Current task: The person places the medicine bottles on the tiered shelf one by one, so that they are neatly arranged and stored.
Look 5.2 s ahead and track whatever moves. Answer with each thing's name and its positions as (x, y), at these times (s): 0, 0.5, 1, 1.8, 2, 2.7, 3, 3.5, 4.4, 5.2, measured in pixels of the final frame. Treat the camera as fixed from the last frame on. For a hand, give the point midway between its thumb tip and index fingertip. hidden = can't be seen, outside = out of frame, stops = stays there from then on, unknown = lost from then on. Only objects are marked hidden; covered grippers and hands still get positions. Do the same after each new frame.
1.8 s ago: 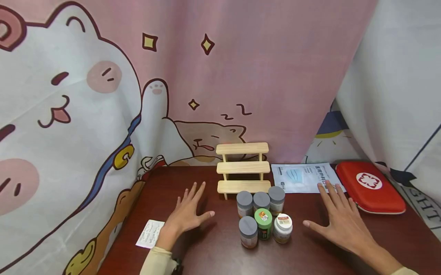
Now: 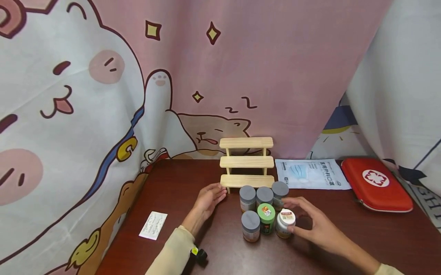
small white medicine bottle: (285, 223) (285, 223) (291, 219) (294, 186) (287, 177) (259, 147) (249, 141) (237, 132) (230, 131) (229, 131)
right hand: (289, 214) (289, 217) (292, 212) (300, 178) (296, 168) (268, 141) (257, 134) (244, 126) (234, 123) (236, 127)

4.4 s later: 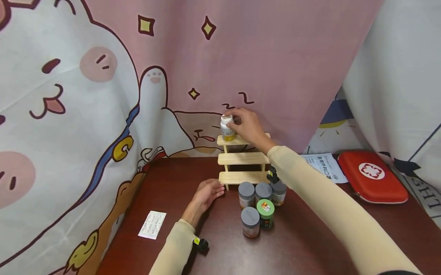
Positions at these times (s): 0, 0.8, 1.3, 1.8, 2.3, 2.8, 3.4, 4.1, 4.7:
right hand: (231, 120) (234, 124) (241, 146) (264, 178) (274, 202) (270, 211) (269, 213) (270, 219) (274, 204)

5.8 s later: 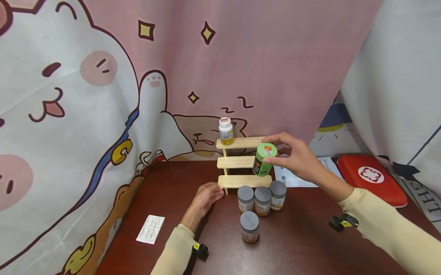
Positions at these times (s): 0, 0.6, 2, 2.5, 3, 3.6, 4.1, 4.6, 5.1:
green medicine bottle: (264, 160) (254, 141) (243, 132) stops
right hand: (269, 151) (257, 130) (245, 120) (247, 121) (248, 123) (255, 122) (261, 149) (259, 183) (256, 208)

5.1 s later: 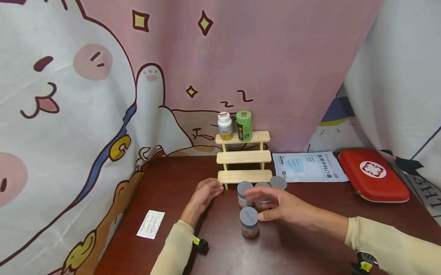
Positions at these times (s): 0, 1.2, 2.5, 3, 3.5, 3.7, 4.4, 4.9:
gray-capped medicine bottle: (249, 222) (247, 222) (254, 205) (256, 166) (261, 138) (263, 131) (261, 126) (261, 124)
right hand: (256, 205) (252, 218) (257, 195) (261, 161) (266, 131) (268, 124) (265, 119) (266, 115)

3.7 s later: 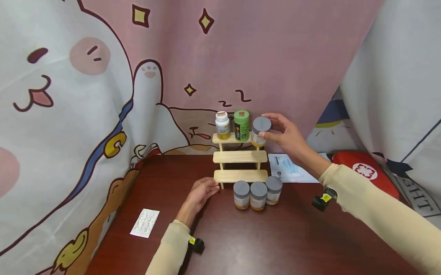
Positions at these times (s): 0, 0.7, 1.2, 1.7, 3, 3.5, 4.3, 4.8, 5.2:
right hand: (266, 124) (263, 119) (263, 115) (263, 114) (273, 147) (275, 167) (277, 183) stops

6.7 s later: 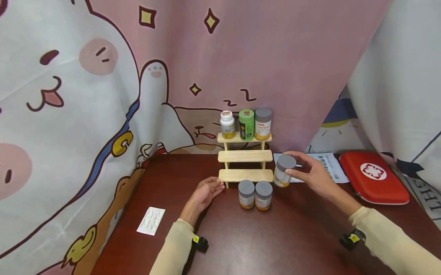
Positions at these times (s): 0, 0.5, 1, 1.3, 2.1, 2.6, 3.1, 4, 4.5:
gray-capped medicine bottle: (284, 170) (276, 159) (265, 154) (256, 151) (237, 149) (230, 147) stops
right hand: (289, 162) (282, 151) (269, 145) (258, 143) (240, 142) (234, 141) (231, 139) (233, 140) (244, 149)

